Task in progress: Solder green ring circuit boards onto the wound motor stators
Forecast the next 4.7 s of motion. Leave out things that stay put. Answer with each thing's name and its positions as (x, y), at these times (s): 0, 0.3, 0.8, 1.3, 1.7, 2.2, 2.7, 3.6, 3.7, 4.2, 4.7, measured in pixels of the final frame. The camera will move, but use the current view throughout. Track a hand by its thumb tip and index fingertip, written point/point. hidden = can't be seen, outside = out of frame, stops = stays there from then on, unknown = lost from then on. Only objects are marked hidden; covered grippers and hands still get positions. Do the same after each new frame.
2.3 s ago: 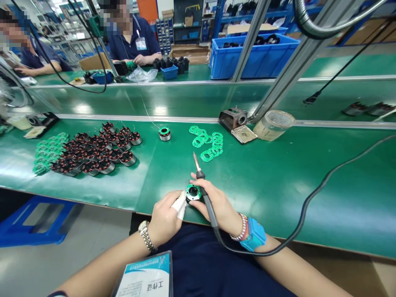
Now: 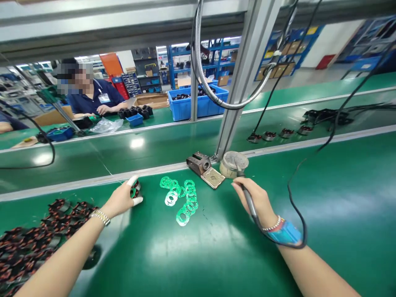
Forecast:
soldering iron: (247, 196) (220, 204) (188, 226) (183, 268) (190, 283) (174, 228) (186, 243) (218, 283) (218, 282) (214, 284) (214, 284)
stator with green ring board: (134, 188) (142, 151) (76, 192) stops
stator with green ring board: (136, 194) (142, 155) (78, 197) stops
copper-wound motor stator: (77, 259) (77, 259) (77, 259) (107, 264) (144, 281) (155, 287) (154, 289) (153, 276) stops
green ring circuit board: hidden hidden (179, 220) (174, 266) (178, 275) hidden hidden (176, 270) stops
left hand: (140, 195)/(139, 173) (147, 159)/(141, 144) (122, 182)/(118, 166) (112, 270)/(114, 261) outside/(125, 258) outside/(163, 265) outside/(150, 262) (152, 285)/(163, 260) stops
right hand: (232, 185)/(230, 183) (213, 203)/(208, 199) (185, 225)/(178, 223) (176, 272)/(168, 268) (182, 283)/(172, 271) (151, 292)/(132, 280) unknown

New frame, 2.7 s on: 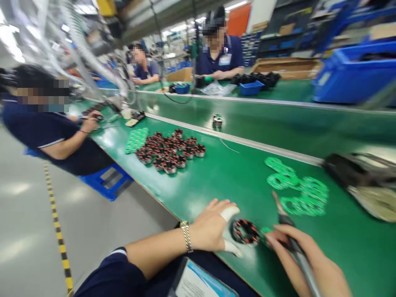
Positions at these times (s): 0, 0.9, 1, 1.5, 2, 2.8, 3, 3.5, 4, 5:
soldering iron: (309, 234) outside outside outside outside outside outside outside outside (300, 265)
copper-wound motor stator: (245, 232) (249, 223) (249, 223) (250, 222) (250, 223) (250, 223) (250, 223) (250, 222) (260, 243) (258, 243)
green ring circuit board: hidden (277, 242) (277, 242) (277, 242) (277, 242) (277, 242) (277, 242) (280, 244) (309, 261) (269, 246)
left hand: (242, 253)/(244, 212) (241, 227)/(263, 222) (241, 227)/(263, 222) (243, 229)/(265, 222) (243, 228)/(267, 225) (242, 227)/(265, 225) (241, 227)/(265, 225) (246, 231)/(265, 222) (259, 261)/(265, 230) (264, 259)/(267, 232)

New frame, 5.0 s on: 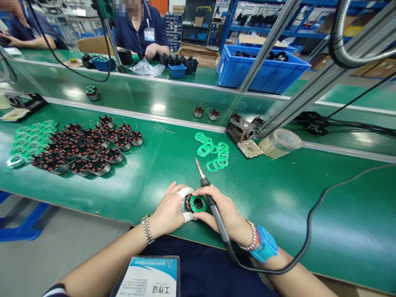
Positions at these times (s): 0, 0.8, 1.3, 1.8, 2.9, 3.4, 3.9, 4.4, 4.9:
soldering iron: (213, 206) (214, 206) (230, 223) (225, 224) (215, 211) (236, 197) (214, 211) (242, 226) (247, 228)
left hand: (197, 213)/(197, 192) (198, 219)/(197, 189) (197, 207)/(196, 194) (197, 207)/(195, 193) (183, 200)/(183, 198) (197, 197)/(194, 203) (197, 200)/(192, 203) (195, 199)/(191, 201) (193, 200)/(190, 201)
right hand: (194, 210)/(196, 194) (197, 210)/(201, 193) (215, 215)/(214, 210) (213, 211)/(208, 202) (203, 213)/(201, 199) (217, 200)/(221, 186) (200, 202)/(194, 198) (223, 216)/(218, 207) (224, 216)/(216, 213)

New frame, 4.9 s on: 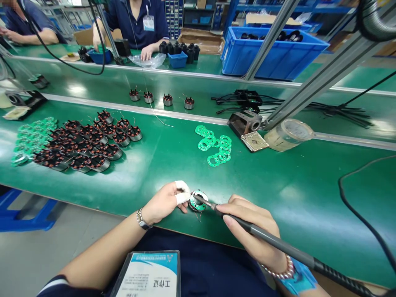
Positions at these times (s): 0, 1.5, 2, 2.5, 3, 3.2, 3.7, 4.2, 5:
soldering iron: (247, 226) (222, 217) (210, 210) (251, 234) (250, 234) (251, 231) (219, 212) (220, 214) (223, 219)
left hand: (192, 195)/(189, 197) (195, 199)/(190, 202) (195, 197)/(189, 202) (192, 198)/(187, 201) (192, 198)/(187, 200) (192, 198)/(187, 201) (185, 203)/(189, 202) (192, 215)/(193, 202) (200, 210)/(195, 209)
right hand: (224, 213)/(214, 210) (202, 206)/(200, 196) (198, 196)/(194, 190) (226, 217)/(215, 214) (224, 220)/(213, 217) (223, 216)/(214, 210) (203, 208)/(194, 198) (201, 210)/(203, 196) (206, 208)/(199, 199)

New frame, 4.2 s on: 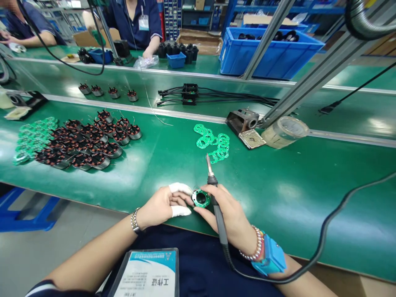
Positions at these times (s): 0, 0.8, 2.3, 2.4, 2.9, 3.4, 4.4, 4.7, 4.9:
soldering iron: (217, 208) (220, 211) (210, 211) (210, 210) (215, 213) (249, 228) (230, 214) (212, 208) (212, 207)
left hand: (191, 210)/(191, 198) (198, 204)/(194, 203) (192, 194)/(189, 197) (192, 192)/(189, 194) (193, 194)/(189, 197) (190, 197)/(187, 198) (189, 198)/(186, 198) (188, 199)/(186, 199) (184, 199)/(185, 196)
right hand: (199, 205)/(200, 191) (203, 202)/(196, 193) (196, 205)/(192, 192) (197, 206)/(192, 192) (198, 207)/(197, 197) (224, 211)/(215, 205) (208, 207)/(207, 196) (196, 207)/(194, 192) (197, 207)/(195, 193)

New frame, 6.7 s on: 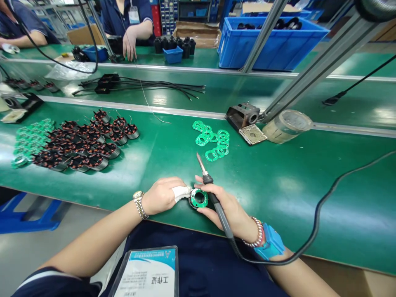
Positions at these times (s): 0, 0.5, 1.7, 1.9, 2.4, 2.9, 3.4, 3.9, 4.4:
soldering iron: (216, 202) (215, 199) (216, 201) (215, 196) (220, 163) (217, 166) (217, 201) (218, 205) (223, 206)
copper-wound motor stator: (198, 199) (197, 192) (198, 195) (194, 191) (177, 113) (176, 119) stops
green ring circuit board: (199, 197) (197, 190) (198, 193) (195, 189) (177, 111) (176, 115) stops
copper-wound motor stator: (132, 131) (132, 131) (132, 131) (132, 131) (132, 131) (131, 132) (170, 179) (174, 184) (184, 197)
green ring circuit board: hidden hidden hidden hidden (211, 154) (208, 158) (207, 195) stops
left hand: (185, 193)/(192, 193) (185, 203)/(190, 190) (187, 200)/(193, 190) (193, 200)/(195, 175) (182, 118)/(177, 102) (137, 134)/(135, 129) (176, 190)/(172, 174) (175, 197)/(173, 173) (187, 208)/(185, 186)
right hand: (200, 206)/(199, 189) (199, 199)/(199, 183) (198, 201)/(199, 184) (199, 195)/(201, 176) (214, 162)/(209, 153) (209, 164)/(204, 156) (206, 199)/(202, 188) (206, 197)/(202, 190) (209, 196)/(207, 189)

